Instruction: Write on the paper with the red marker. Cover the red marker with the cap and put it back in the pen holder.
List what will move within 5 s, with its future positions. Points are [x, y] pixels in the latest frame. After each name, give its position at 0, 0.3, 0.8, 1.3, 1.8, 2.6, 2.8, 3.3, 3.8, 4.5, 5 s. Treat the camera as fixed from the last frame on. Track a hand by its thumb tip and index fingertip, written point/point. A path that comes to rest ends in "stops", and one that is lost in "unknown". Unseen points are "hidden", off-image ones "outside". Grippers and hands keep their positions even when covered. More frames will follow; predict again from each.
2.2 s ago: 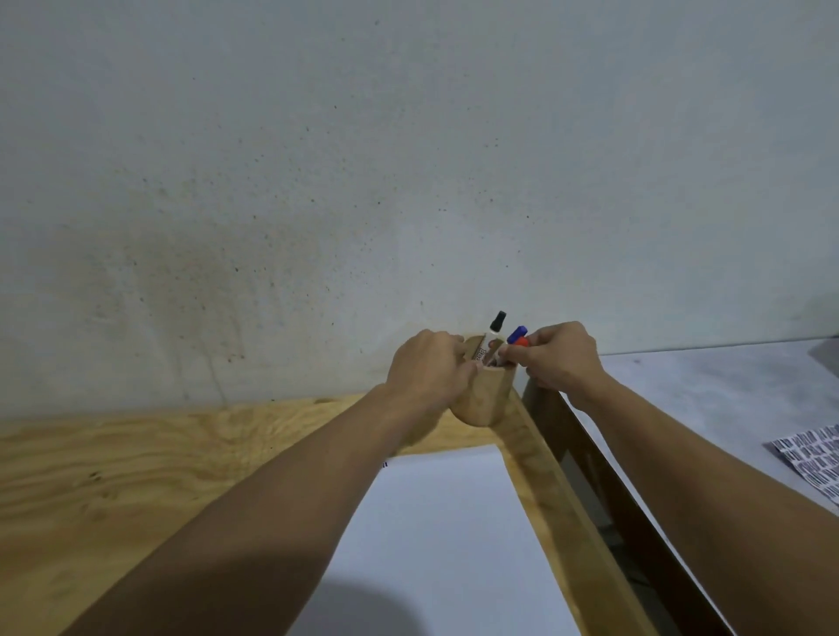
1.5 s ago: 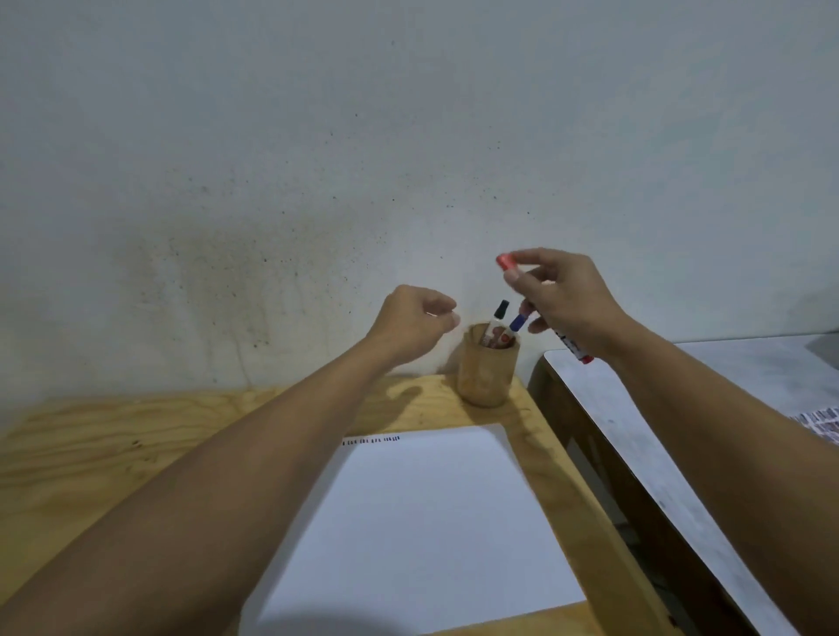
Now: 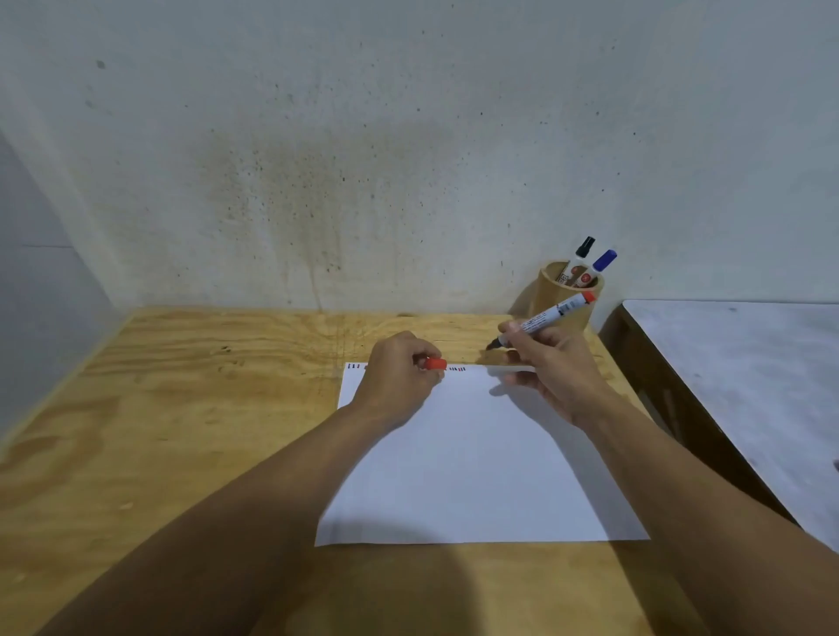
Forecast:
red marker: [544, 319] [541, 316] [521, 326] [512, 336] [510, 340] [509, 341] [510, 341] [571, 334] [622, 329] [608, 324] [608, 313]
red marker cap: [435, 363] [434, 332] [498, 323] [498, 323] [498, 323] [498, 323] [498, 323] [498, 323] [534, 316] [546, 328] [563, 324]
left hand: [441, 371]/[442, 362] [435, 343]/[438, 348] [449, 367]/[444, 353] [455, 373]/[453, 364] [455, 372]/[453, 363] [456, 373]/[452, 363] [456, 373]/[452, 363] [452, 365]/[452, 370] [500, 328]/[526, 319] [508, 342]/[516, 337] [523, 335]/[531, 327]
right hand: [507, 326]/[497, 340] [505, 328]/[501, 344] [484, 352]/[492, 352] [475, 358]/[482, 357] [473, 361]/[480, 363] [474, 360]/[481, 363] [474, 362]/[481, 364] [528, 337]/[533, 331] [575, 332]/[582, 332] [555, 328]/[571, 329] [555, 318]/[561, 321]

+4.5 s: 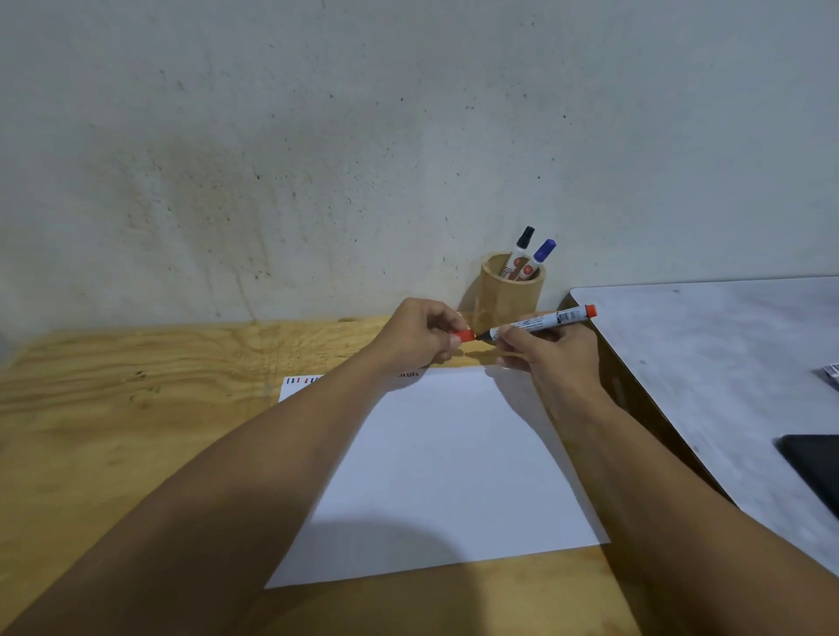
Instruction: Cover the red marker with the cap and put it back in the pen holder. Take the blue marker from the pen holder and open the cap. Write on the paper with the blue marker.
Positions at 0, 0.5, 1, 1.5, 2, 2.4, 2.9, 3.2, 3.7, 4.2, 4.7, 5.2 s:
red marker: [540, 323] [536, 310] [570, 277] [544, 228] [527, 271] [497, 265] stops
red marker cap: [464, 336] [472, 331] [512, 298] [534, 270] [549, 250] [497, 241] stops
blue marker: [527, 270] [527, 270] [527, 270] [527, 270] [535, 258] [542, 248] [551, 235] [587, 186] [503, 269] [498, 329] [499, 306] [477, 337]
blue marker cap: [544, 250] [544, 250] [544, 250] [544, 250] [557, 230] [568, 212] [582, 189] [551, 151] [464, 261] [386, 339] [381, 343] [388, 346]
left hand: [452, 343]/[461, 336] [463, 336]/[471, 327] [507, 307]/[507, 295] [472, 298]/[500, 268] [473, 302]/[496, 266] [474, 302]/[495, 267] [494, 284]/[498, 267] [498, 279]/[501, 255] [457, 265]/[466, 259] [378, 346]/[380, 339] [368, 351]/[386, 329] [404, 383]/[399, 369]
right hand: [497, 326]/[513, 326] [494, 316]/[501, 318] [523, 285]/[519, 296] [564, 223]/[577, 220] [524, 267]/[546, 258] [542, 252]/[540, 263] [573, 193]/[574, 193] [565, 160]/[555, 154] [486, 261]/[481, 270] [486, 305]/[455, 297] [457, 311]/[449, 321] [430, 361]/[443, 361]

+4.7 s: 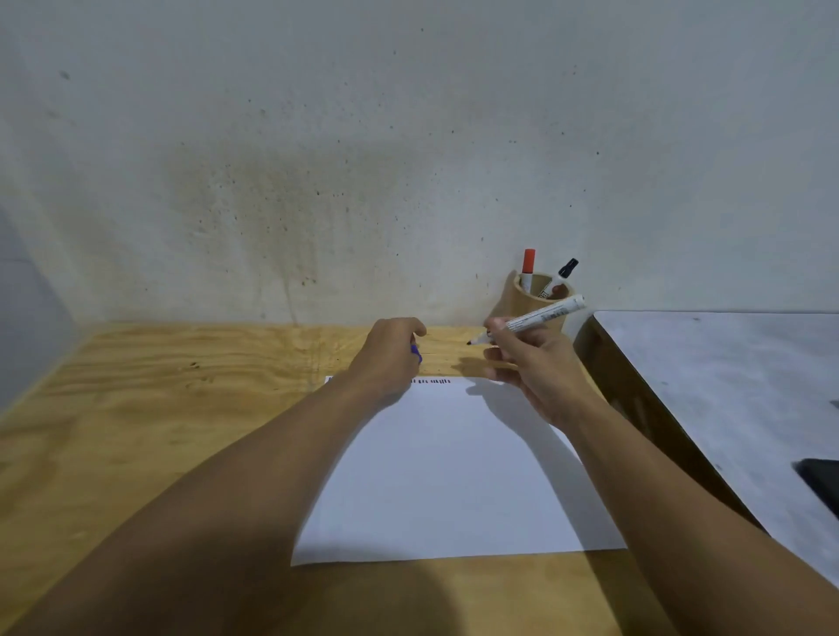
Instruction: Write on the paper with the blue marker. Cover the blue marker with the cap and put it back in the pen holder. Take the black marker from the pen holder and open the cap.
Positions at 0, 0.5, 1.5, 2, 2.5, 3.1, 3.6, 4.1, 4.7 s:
blue marker: [531, 320] [508, 348] [502, 354] [516, 350] [522, 329] [528, 306] [603, 241] [567, 281] [542, 293]
blue marker cap: [416, 350] [423, 353] [423, 353] [423, 353] [437, 339] [466, 321] [586, 300] [597, 245] [544, 276]
left hand: [403, 357]/[420, 337] [437, 388]/[432, 375] [441, 391]/[432, 376] [427, 367]/[416, 351] [432, 340]/[434, 332] [459, 320]/[462, 325] [508, 310]/[493, 294] [508, 329]/[537, 300] [499, 321]/[531, 288]
right hand: [493, 323]/[483, 332] [463, 369]/[475, 369] [461, 371]/[467, 375] [470, 360]/[481, 357] [492, 330]/[495, 331] [493, 304]/[495, 314] [594, 252]/[576, 270] [589, 262]/[578, 250] [573, 276]/[564, 276]

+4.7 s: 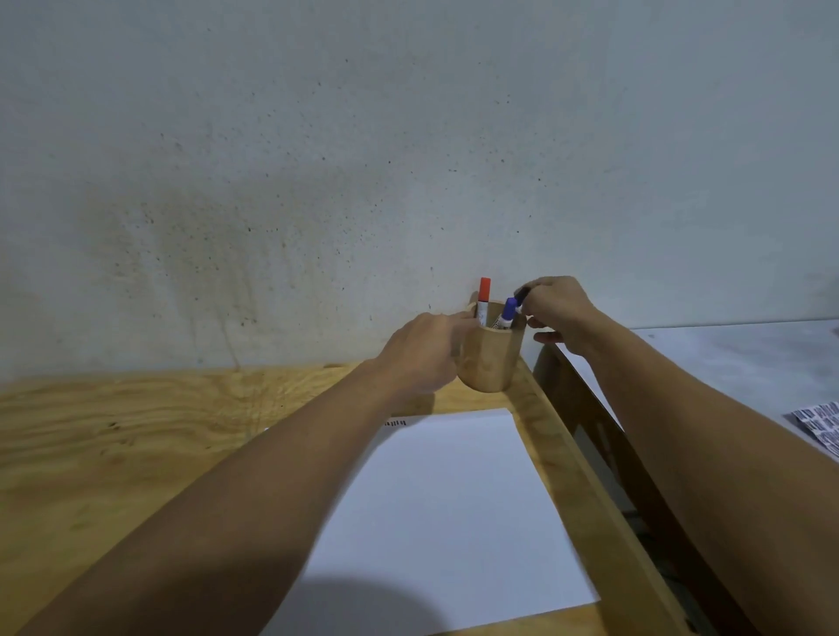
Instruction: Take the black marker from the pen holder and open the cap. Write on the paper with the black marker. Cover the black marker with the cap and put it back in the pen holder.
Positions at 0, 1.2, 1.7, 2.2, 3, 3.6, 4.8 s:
black marker: [516, 308] [473, 367] [483, 373] [474, 357] [464, 389] [465, 388] [486, 345]
black marker cap: [523, 294] [428, 352] [399, 374] [374, 393] [374, 393] [374, 393] [411, 364]
left hand: [452, 356]/[483, 318] [415, 353]/[422, 349] [362, 389]/[369, 383] [376, 396]/[363, 367] [398, 445]/[394, 424] [399, 444]/[396, 421] [404, 364]/[408, 365]
right hand: [526, 303]/[518, 302] [454, 362]/[458, 368] [468, 349]/[443, 340] [435, 373]/[433, 381] [420, 411]/[426, 412] [423, 412]/[427, 411] [449, 346]/[451, 349]

